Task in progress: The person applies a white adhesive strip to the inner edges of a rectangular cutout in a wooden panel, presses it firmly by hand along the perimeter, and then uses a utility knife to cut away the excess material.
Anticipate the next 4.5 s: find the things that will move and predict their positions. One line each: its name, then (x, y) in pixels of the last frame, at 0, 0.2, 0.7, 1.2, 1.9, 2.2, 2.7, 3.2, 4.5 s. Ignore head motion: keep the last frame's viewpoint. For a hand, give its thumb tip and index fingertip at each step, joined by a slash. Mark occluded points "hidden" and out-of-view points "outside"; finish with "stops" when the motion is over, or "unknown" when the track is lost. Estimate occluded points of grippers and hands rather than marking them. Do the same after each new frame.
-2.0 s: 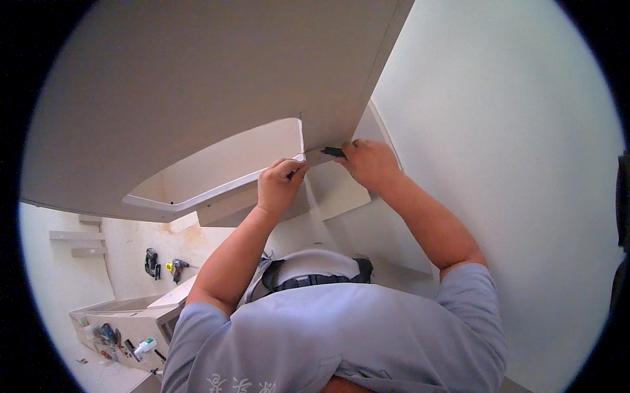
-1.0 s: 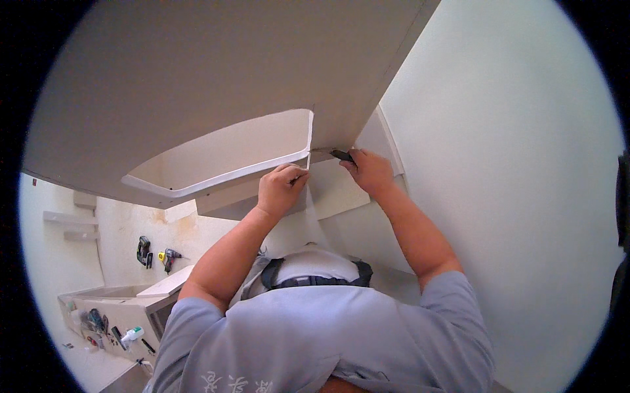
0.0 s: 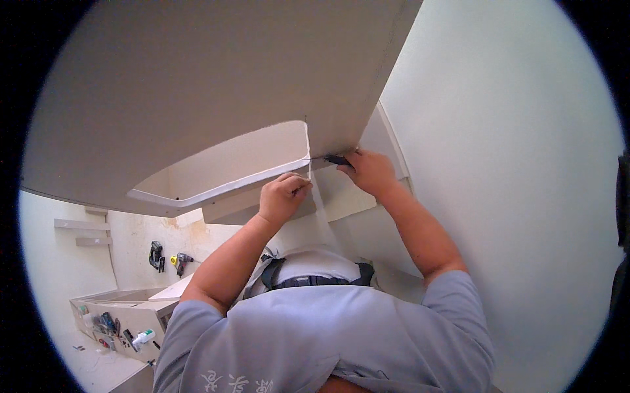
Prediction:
black utility knife: (337, 160) (331, 164) (337, 171) (319, 177) (322, 171) (318, 173) (317, 175) (317, 177) (306, 166)
thin white edge strip offcut: (310, 171) (311, 174) (306, 175) (301, 177) (303, 179) (303, 181) (297, 185) stops
left hand: (307, 186)/(305, 184) (309, 192)/(307, 190) (299, 195)/(298, 192) (297, 196)/(295, 193) (297, 200)/(297, 197) (298, 203)/(297, 201) (288, 207)/(287, 204) (282, 213)/(280, 210) (285, 211)/(284, 209)
right hand: (339, 166)/(348, 161) (334, 171)/(342, 164) (335, 178)/(344, 174) (319, 184)/(324, 179) (324, 178)/(329, 172) (319, 181)/(324, 176) (316, 183)/(321, 176) (315, 183)/(322, 178) (326, 165)/(329, 164)

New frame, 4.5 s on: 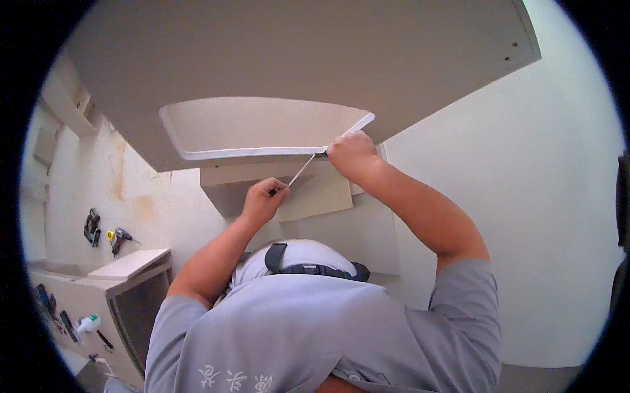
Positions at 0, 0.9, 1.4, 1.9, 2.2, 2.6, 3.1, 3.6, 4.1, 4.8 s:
black utility knife: (324, 154) (311, 150) (293, 149) (277, 149) (264, 150) (247, 149) (226, 151) (228, 151) (221, 153) (212, 142)
thin white edge strip offcut: (300, 171) (289, 179) (268, 192) (245, 205) (228, 211) (201, 224) (192, 235) stops
left hand: (286, 191)/(284, 190) (275, 205)/(271, 204) (252, 228)/(249, 228) (225, 255)/(222, 255) (206, 267)/(202, 267) (176, 287)/(171, 285) (168, 310)/(165, 310) (170, 315)/(167, 316) (165, 319)/(163, 321) (164, 323)/(162, 325)
right hand: (343, 158)/(344, 158) (327, 147)/(329, 146) (309, 147)/(311, 145) (292, 147)/(295, 144) (279, 147)/(281, 145) (260, 147)/(264, 144) (241, 150)/(243, 146) (244, 154)/(239, 142) (233, 161)/(231, 145) (220, 152)/(222, 133)

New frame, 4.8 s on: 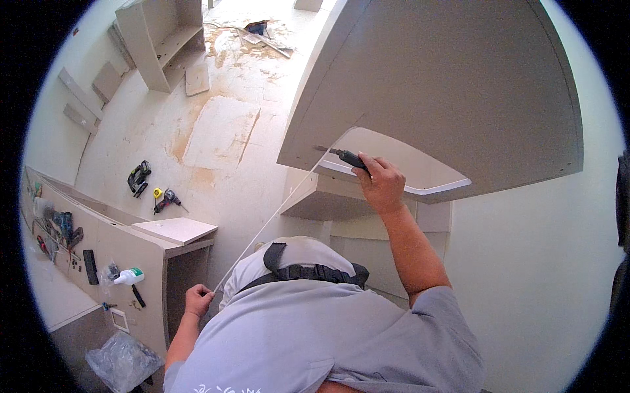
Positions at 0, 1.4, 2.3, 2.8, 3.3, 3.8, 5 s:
black utility knife: (350, 159) (373, 172) (367, 145) (357, 138) (357, 135) (352, 135) (359, 138)
thin white edge strip offcut: (268, 221) (219, 232) (240, 232) (253, 232) (282, 190) (339, 116) (333, 133)
left hand: (212, 295)/(209, 296) (217, 243)/(215, 242) (245, 256)/(243, 256) (258, 241)/(255, 241) (332, 153)/(334, 145) (333, 133)/(352, 127) (330, 137)/(337, 128)
right hand: (355, 170)/(361, 156) (365, 186)/(360, 165) (367, 156)/(368, 149) (359, 151)/(361, 149) (360, 149)/(362, 148) (356, 151)/(358, 149) (363, 151)/(369, 152)

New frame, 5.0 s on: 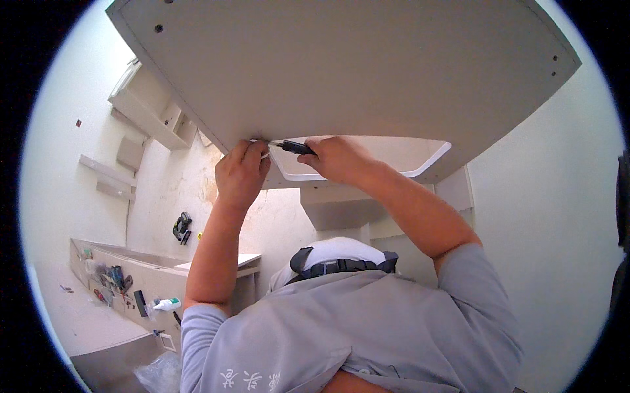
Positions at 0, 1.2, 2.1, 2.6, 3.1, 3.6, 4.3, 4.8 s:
black utility knife: (295, 147) (297, 163) (350, 231) (360, 258) (376, 306) (396, 381) (325, 387) (311, 391)
thin white edge strip offcut: (265, 154) (257, 172) (290, 229) (305, 251) hidden hidden hidden hidden
left hand: (265, 158)/(263, 149) (245, 181)/(242, 179) (272, 230)/(271, 224) (269, 209)/(270, 207) (346, 297)/(351, 288) (392, 324)/(382, 323) (340, 281)/(344, 276) (391, 304)/(393, 304)
right hand: (301, 159)/(315, 156) (309, 175)/(319, 172) (336, 246)/(338, 245) (347, 272)/(351, 273) (368, 313)/(369, 308) (388, 379)/(388, 378) (324, 385)/(317, 383) (310, 390)/(306, 387)

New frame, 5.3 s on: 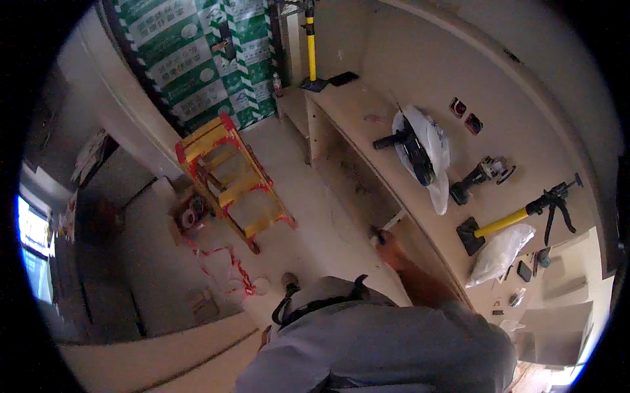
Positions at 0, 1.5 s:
left hand: (271, 323)/(268, 323) (273, 245)/(280, 238)
right hand: (378, 245)/(377, 233) (356, 270)/(360, 266)

